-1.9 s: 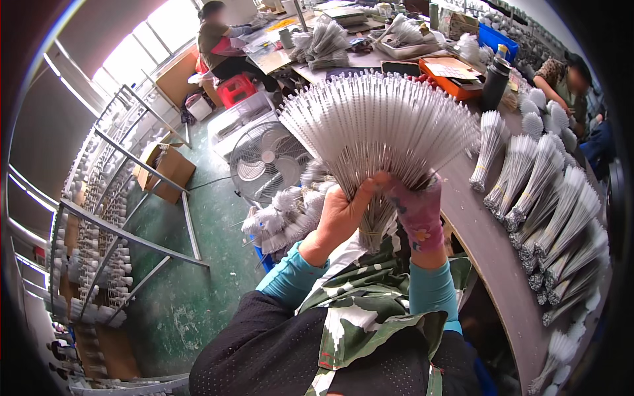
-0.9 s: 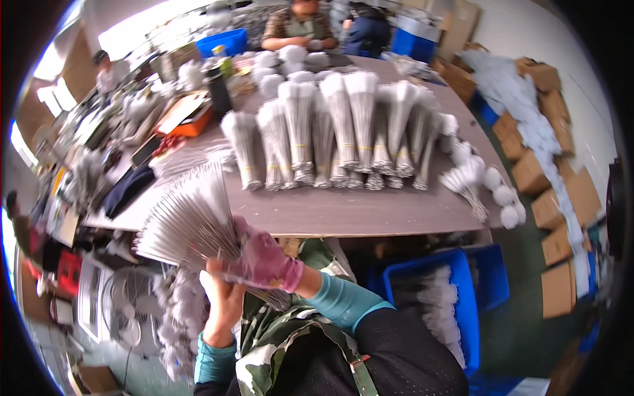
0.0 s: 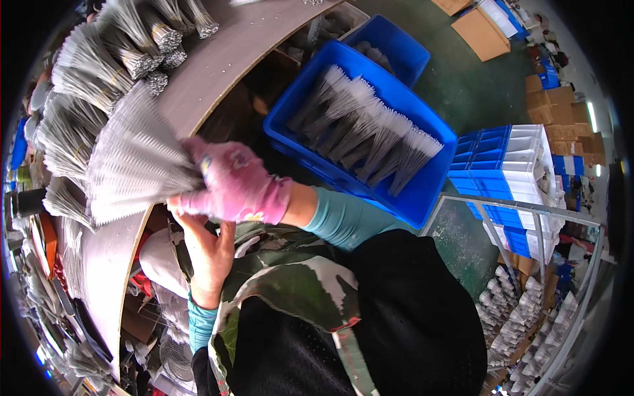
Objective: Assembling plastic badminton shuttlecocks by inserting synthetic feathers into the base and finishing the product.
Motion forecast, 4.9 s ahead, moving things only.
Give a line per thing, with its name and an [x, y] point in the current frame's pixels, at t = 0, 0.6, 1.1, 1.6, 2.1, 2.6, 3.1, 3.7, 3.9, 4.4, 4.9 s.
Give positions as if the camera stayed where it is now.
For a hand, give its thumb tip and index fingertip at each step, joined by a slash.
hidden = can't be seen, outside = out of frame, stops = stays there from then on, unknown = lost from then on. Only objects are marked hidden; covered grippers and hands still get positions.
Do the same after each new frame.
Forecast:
bundle of white wire brushes: [158, 168] [393, 114] [358, 118] [355, 135] hidden hidden hidden hidden hidden hidden hidden
bundle of white wire brushes: [67, 203] [67, 203] [67, 203] [67, 203] [67, 203] [44, 211] [128, 220] [172, 208] [179, 206] [173, 210] [178, 205]
small blue-handled snips: hidden hidden hidden hidden hidden hidden [171, 210] [207, 212] [218, 212] [210, 199] [168, 191]
left hand: [230, 214]/[174, 191] [218, 218]/[207, 196] [216, 225]/[205, 206] [216, 225]/[202, 215] [86, 215]/[85, 227] [52, 202]/[60, 207] [180, 245]/[161, 230] [186, 213]/[167, 214] [183, 213]/[171, 210] [180, 219]/[170, 214] [189, 212]/[177, 205]
right hand: [175, 206]/[181, 148] [388, 97]/[394, 95] [360, 107]/[368, 112] [361, 122]/[361, 125] [306, 120]/[305, 124] [266, 165]/[263, 163] [139, 219]/[125, 197] [188, 228]/[175, 215] [191, 207]/[186, 204] [206, 203]/[195, 204] [161, 200]/[166, 196]

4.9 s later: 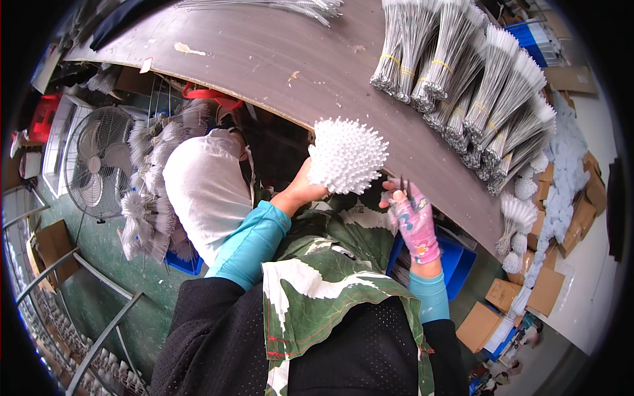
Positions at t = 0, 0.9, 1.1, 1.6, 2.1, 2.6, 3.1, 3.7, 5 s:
bundle of white wire brushes: [347, 160] [346, 163] [346, 165] [344, 166] [338, 160] [320, 136] [294, 137] [288, 168] [191, 148]
small blue-handled snips: [402, 196] [398, 163] [398, 166] [409, 142] [392, 133] [411, 108] [432, 54] [433, 107] [397, 66]
single thin wire brush: hidden hidden hidden hidden [367, 140] [370, 129] [369, 125] [347, 135] [353, 86]
left hand: [345, 178]/[346, 159] [340, 184]/[345, 160] [339, 181]/[345, 161] [335, 177]/[342, 161] [332, 195]/[344, 169] [332, 178]/[343, 153] [312, 155]/[323, 141] [306, 167]/[317, 166] [206, 134]/[216, 117]
right hand: [397, 190]/[388, 181] [388, 143]/[384, 139] [388, 144]/[381, 153] [400, 135]/[385, 141] [375, 144]/[371, 136] [394, 107]/[391, 98] [419, 40]/[411, 32] [446, 67]/[433, 70] [419, 39]/[414, 38]

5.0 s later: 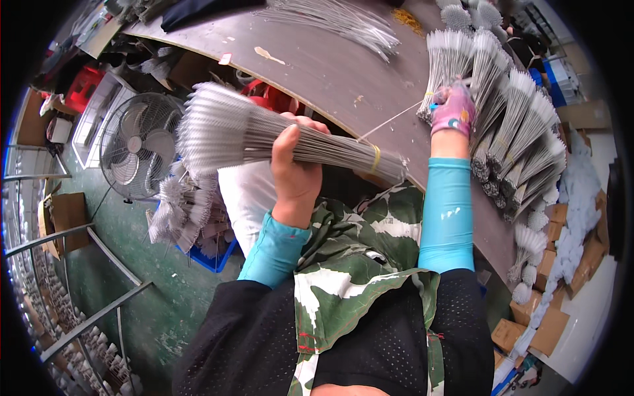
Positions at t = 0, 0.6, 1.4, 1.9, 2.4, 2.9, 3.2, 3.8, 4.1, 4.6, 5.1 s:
bundle of white wire brushes: [277, 139] [328, 147] [353, 170] [388, 209] [401, 264] [406, 277] [405, 283] stops
small blue-handled snips: [436, 104] [548, 164] [401, 66] [439, 190] [444, 248] [452, 246] [455, 259] [454, 254] [448, 255] [445, 256] [442, 257]
single thin wire brush: [398, 117] [592, 208] [359, 32] hidden hidden hidden hidden hidden hidden hidden hidden
left hand: [292, 130]/[298, 119] [349, 170]/[359, 160] [359, 188]/[356, 161] [380, 224]/[381, 195] [376, 288]/[403, 239] [418, 249]/[419, 254] [423, 254]/[419, 255] [425, 251]/[428, 251] stops
right hand: [455, 82]/[451, 81] [575, 156]/[571, 167] [402, 41]/[389, 36] [421, 189]/[416, 175] [432, 244]/[429, 231] [437, 244]/[431, 240] [461, 244]/[444, 238] [455, 255]/[450, 251] [451, 255]/[450, 258] stops

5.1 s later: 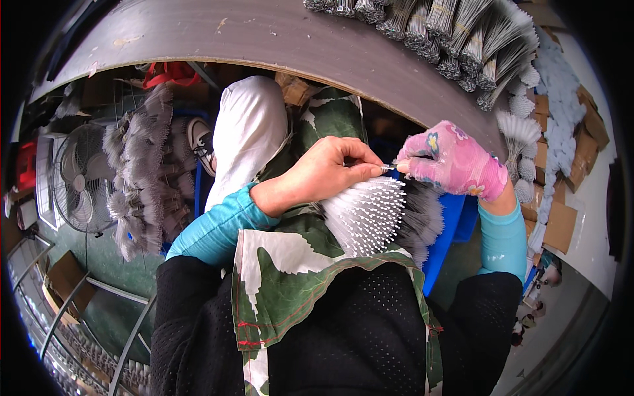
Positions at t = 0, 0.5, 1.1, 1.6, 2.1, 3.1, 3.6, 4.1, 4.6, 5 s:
bundle of white wire brushes: [362, 212] [362, 213] [361, 215] [363, 201] [356, 202] [366, 198] stops
small blue-handled snips: [400, 166] [406, 162] [400, 170] [395, 144] [385, 142] [408, 137] [424, 122] [396, 154] stops
right hand: [406, 167]/[411, 165] [410, 161]/[414, 168] [405, 171]/[409, 166] [403, 129]/[388, 140] [393, 134]/[383, 147] [387, 151]/[383, 132] [403, 126]/[397, 124] [403, 147]/[398, 164] [394, 146]/[404, 165] [397, 150]/[412, 160]

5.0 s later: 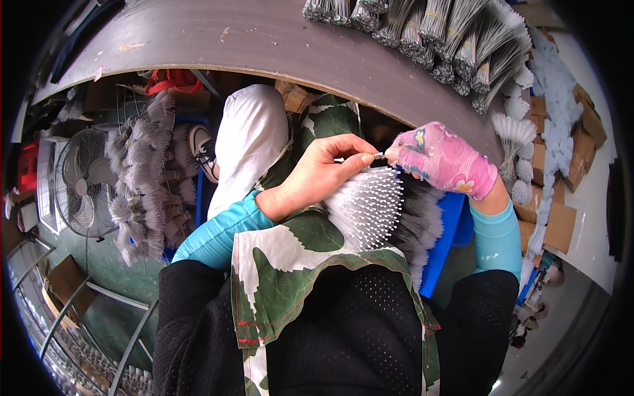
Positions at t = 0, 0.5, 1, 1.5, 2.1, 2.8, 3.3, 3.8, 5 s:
bundle of white wire brushes: [364, 205] [363, 206] [364, 208] [362, 205] [361, 211] [354, 202] [344, 203] [346, 192] [353, 208]
small blue-handled snips: [390, 158] [389, 160] [389, 162] [404, 157] [401, 152] hidden hidden hidden [407, 180]
left hand: [370, 158]/[375, 156] [369, 160]/[375, 158] [370, 164]/[373, 163] [363, 157]/[368, 161] [370, 170]/[379, 173] [361, 149]/[363, 145] outside [335, 112]/[341, 116] [372, 159]/[381, 162]
right hand: [393, 153]/[408, 162] [391, 152]/[411, 170] [392, 159]/[405, 157] [395, 173]/[388, 160] [393, 170]/[387, 163] [362, 155]/[344, 145] [349, 164]/[323, 169] [388, 139]/[366, 143] [412, 159]/[389, 172]

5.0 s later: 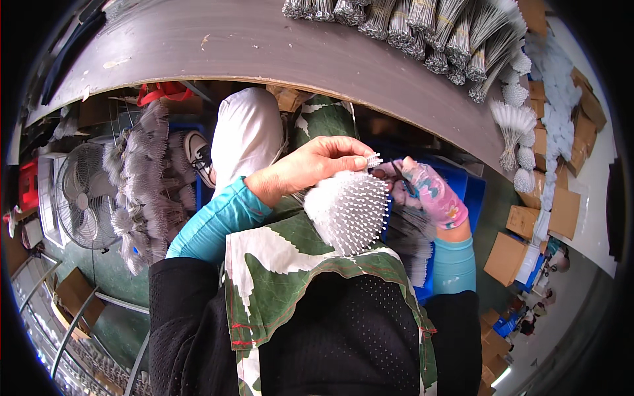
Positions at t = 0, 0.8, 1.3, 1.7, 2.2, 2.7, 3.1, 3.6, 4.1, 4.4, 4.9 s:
small blue-handled snips: [402, 178] [397, 174] [391, 178] [391, 175] [391, 173] [393, 176] [395, 168] [387, 160] [379, 151] [383, 150] [393, 146]
left hand: [364, 159]/[374, 161] [372, 178]/[373, 180] [373, 181]/[373, 182] [374, 183]/[374, 182] [372, 175]/[379, 170] [375, 177]/[380, 175] [372, 162]/[373, 174] [355, 156]/[363, 152] [348, 153]/[350, 144] [349, 156]/[348, 148] [348, 142]/[345, 161]
right hand: [406, 156]/[383, 170] [396, 169]/[406, 180] [393, 174]/[417, 183] [395, 174]/[411, 180] [393, 169]/[399, 184] [395, 171]/[403, 187] [399, 166]/[397, 175] [348, 160]/[341, 156] [360, 155]/[361, 140] [362, 154]/[360, 143] [369, 149]/[369, 145]

